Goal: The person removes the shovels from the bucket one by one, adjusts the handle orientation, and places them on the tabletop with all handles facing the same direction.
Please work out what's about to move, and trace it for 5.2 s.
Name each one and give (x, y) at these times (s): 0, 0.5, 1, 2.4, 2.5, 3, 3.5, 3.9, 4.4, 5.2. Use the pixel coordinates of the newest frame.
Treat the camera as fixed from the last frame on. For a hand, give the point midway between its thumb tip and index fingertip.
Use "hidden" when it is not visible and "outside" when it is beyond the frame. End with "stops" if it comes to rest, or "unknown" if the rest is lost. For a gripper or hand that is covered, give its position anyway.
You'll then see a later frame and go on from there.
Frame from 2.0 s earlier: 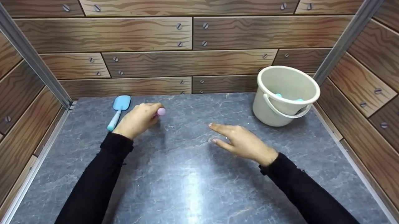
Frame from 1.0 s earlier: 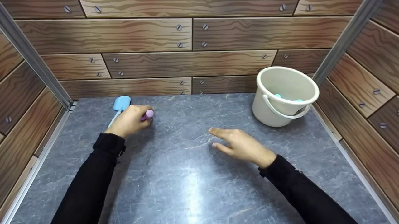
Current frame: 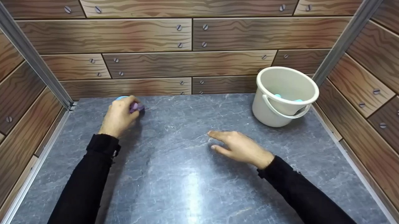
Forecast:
left hand: (147, 111) (147, 110) (153, 116) (149, 127) (149, 127) (153, 120) (160, 115) (167, 114) (180, 117) (197, 125)

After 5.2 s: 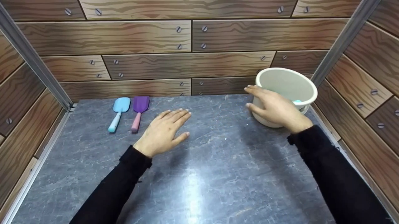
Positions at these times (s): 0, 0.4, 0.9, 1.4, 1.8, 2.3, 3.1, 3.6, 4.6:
left hand: (197, 126) (204, 131) (213, 136) (216, 142) (217, 143) unknown
right hand: (250, 100) (260, 95) (270, 89) (272, 93) (269, 98) (274, 99) (267, 99) (275, 94) (282, 83)

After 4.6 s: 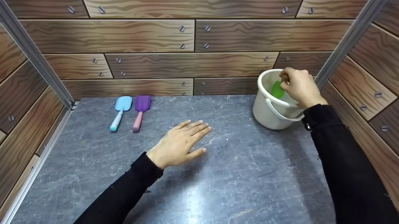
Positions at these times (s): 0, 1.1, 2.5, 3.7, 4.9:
green shovel with wooden handle: (280, 86) (286, 76) (274, 69) (254, 77) (233, 90)
right hand: (285, 84) (293, 74) (281, 71) (265, 81) (247, 96)

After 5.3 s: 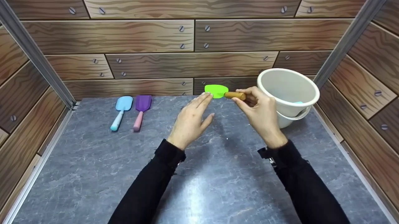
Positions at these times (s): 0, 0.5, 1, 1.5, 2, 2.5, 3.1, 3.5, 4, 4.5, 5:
green shovel with wooden handle: (224, 94) (217, 99) (215, 104) (214, 105) (209, 105) (197, 104) (188, 104) (178, 104) (173, 107) (172, 109) (168, 107)
left hand: (219, 108) (222, 107) (224, 109) (222, 110) (215, 111) (204, 109) (193, 108) (185, 110) (179, 111) (178, 114) (174, 120)
right hand: (240, 99) (234, 104) (227, 109) (224, 111) (223, 113) (222, 117) (221, 130) (220, 136) (220, 139) (219, 141) (220, 143)

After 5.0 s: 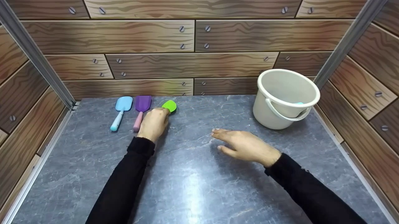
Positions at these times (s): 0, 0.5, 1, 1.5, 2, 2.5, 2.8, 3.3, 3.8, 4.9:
left hand: (174, 121) (169, 123) (170, 123) (171, 124) (178, 120) (185, 116) (188, 115) (196, 116) (204, 119) (218, 129)
right hand: (220, 143) (221, 144) (221, 145) (221, 145) (224, 138) (229, 126) (233, 118) (243, 106) (257, 96) (278, 96)

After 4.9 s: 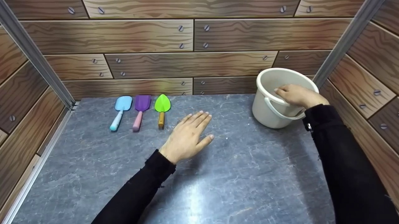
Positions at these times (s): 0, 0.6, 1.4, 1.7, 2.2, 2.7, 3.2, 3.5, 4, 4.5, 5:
blue toy rake with turquoise handle: hidden hidden hidden hidden (282, 96) (280, 92) (283, 83) (283, 79) (283, 74) (280, 70) (273, 71)

